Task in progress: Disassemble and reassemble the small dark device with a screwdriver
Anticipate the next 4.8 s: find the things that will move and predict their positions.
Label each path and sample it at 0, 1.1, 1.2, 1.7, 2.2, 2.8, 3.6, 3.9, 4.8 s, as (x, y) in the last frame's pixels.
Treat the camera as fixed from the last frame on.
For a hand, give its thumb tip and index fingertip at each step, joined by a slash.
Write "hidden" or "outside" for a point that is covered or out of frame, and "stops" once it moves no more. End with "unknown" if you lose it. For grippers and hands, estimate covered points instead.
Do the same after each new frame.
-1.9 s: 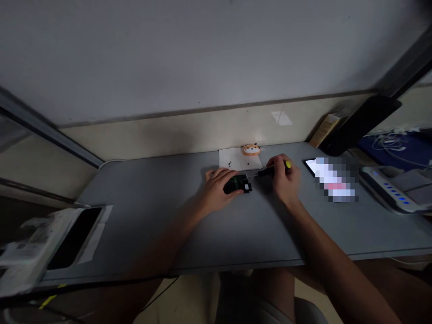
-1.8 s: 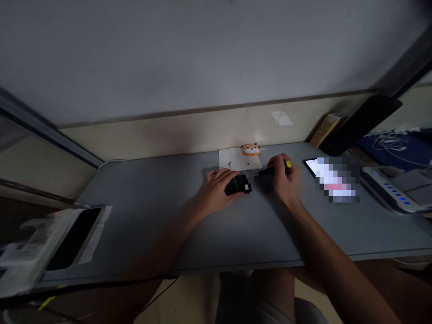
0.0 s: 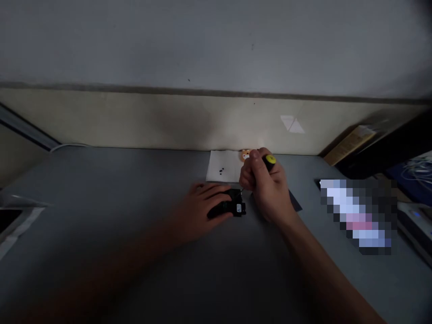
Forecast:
black and yellow screwdriver: (259, 172) (255, 174) (259, 175) (257, 176) (258, 174) (262, 180) (256, 172) (276, 161) (251, 170)
left hand: (230, 211)/(232, 201) (229, 210)/(232, 202) (229, 211)/(233, 201) (228, 211)/(233, 201) (229, 211)/(233, 202) (228, 210)/(233, 202) (229, 210)/(234, 201) (225, 209)/(233, 200) (211, 189)/(213, 190)
right hand: (253, 148)/(258, 170) (273, 142)/(257, 163) (270, 147)/(263, 168) (267, 146)/(264, 163) (272, 146)/(262, 164) (260, 156)/(266, 171) (247, 162)/(253, 164) (274, 147)/(279, 154) (255, 150)/(253, 161)

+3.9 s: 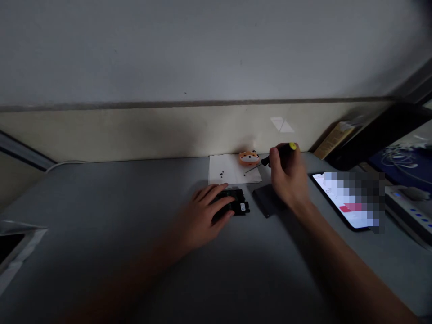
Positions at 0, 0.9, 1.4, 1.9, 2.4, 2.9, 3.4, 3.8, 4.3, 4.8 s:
black and yellow screwdriver: (271, 159) (250, 170) (252, 169) (249, 171) (244, 173) (242, 175) (241, 175) (239, 177) (235, 172) (233, 172)
left hand: (229, 210)/(235, 200) (214, 192)/(216, 193) (214, 191)/(216, 193) (203, 198)/(211, 189) (205, 191)/(212, 190) (207, 192)/(214, 189) (208, 194)/(217, 194) stops
right hand: (268, 147)/(273, 153) (253, 152)/(251, 162) (255, 150)/(253, 161) (250, 155)/(250, 162) (243, 162)/(244, 166) (241, 164)/(243, 166) (237, 168)/(242, 170) (236, 169)/(241, 172) (227, 165)/(238, 167) (222, 161)/(226, 157)

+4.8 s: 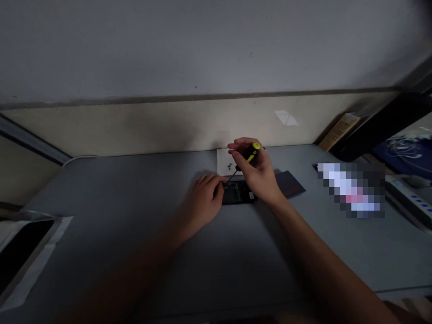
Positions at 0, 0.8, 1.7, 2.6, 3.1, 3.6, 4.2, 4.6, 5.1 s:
black and yellow screwdriver: (244, 162) (250, 166) (244, 165) (326, 141) (291, 187) (264, 201) (269, 157) (259, 164) (268, 162)
dark device base with circuit board: (238, 193) (239, 192) (239, 193) (238, 192) (238, 194) (238, 198) (243, 199) (245, 198) (242, 192)
dark gray device cover: (284, 185) (284, 185) (284, 185) (284, 185) (282, 192) (256, 196) (245, 194) (247, 194) (243, 186)
left hand: (218, 184)/(228, 184) (219, 184)/(227, 185) (218, 185)/(227, 185) (224, 187)/(228, 187) (227, 206)/(236, 180) (234, 215)/(239, 176) (235, 210)/(235, 188) (236, 209)/(235, 187) (224, 181)/(217, 201)
right hand: (234, 152)/(238, 148) (248, 139)/(255, 154) (257, 138)/(254, 152) (326, 104)/(314, 119) (291, 203)/(271, 184) (261, 209)/(243, 192) (293, 132)/(269, 151) (272, 144)/(260, 164) (283, 139)/(272, 160)

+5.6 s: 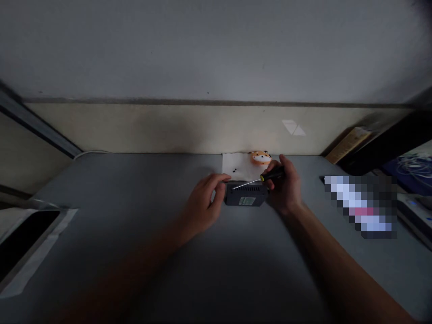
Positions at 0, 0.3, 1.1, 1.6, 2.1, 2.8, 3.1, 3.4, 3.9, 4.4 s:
black and yellow screwdriver: (267, 176) (265, 177) (266, 169) (265, 169) (268, 167) (269, 175) stops
dark device base with circuit board: (244, 198) (245, 198) (247, 198) (236, 196) (226, 192) stops
dark gray device cover: (246, 190) (246, 190) (249, 190) (238, 187) (229, 184) stops
left hand: (222, 184)/(231, 181) (227, 193)/(234, 192) (232, 194)/(234, 197) (215, 189)/(220, 193) (213, 186)/(222, 186) (227, 189)/(230, 191) (230, 188)/(233, 190) stops

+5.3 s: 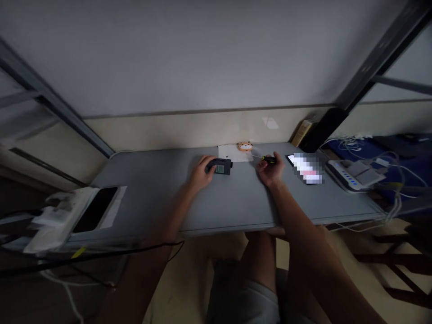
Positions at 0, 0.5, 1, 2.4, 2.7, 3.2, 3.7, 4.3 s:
black and yellow screwdriver: (266, 158) (282, 179) (291, 183) (282, 177) (281, 175) (281, 176) (262, 160) (246, 156)
dark device base with circuit board: (220, 168) (226, 175) (231, 179) (230, 179) (234, 179) (234, 180) (233, 179) (231, 178)
dark gray device cover: (221, 163) (225, 170) (230, 173) (230, 174) (233, 174) (234, 173) (233, 173) (231, 171)
left hand: (213, 166)/(217, 160) (214, 177)/(216, 172) (217, 180)/(221, 175) (219, 183)/(222, 177) (221, 184)/(222, 175) (220, 184)/(221, 173) (220, 186)/(220, 171) (219, 183)/(216, 170)
right hand: (272, 148)/(268, 158) (288, 166)/(283, 178) (299, 172)/(292, 184) (291, 170)/(287, 178) (290, 171)/(286, 177) (290, 169)/(285, 177) (267, 151)/(260, 160) (245, 152)/(244, 157)

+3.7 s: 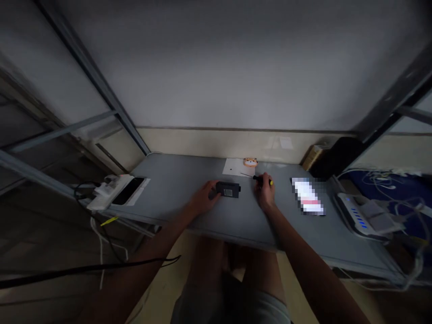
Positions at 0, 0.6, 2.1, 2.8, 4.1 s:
black and yellow screwdriver: (259, 178) (244, 172) (247, 169) (249, 169) (246, 174)
left hand: (216, 194)/(219, 181) (216, 192)/(217, 179) (205, 196)/(212, 189) (206, 193)/(206, 181) (219, 184)/(219, 181)
right hand: (262, 171)/(258, 178) (242, 168)/(243, 172) (249, 163)/(248, 170) (255, 162)/(252, 171) (254, 161)/(249, 173)

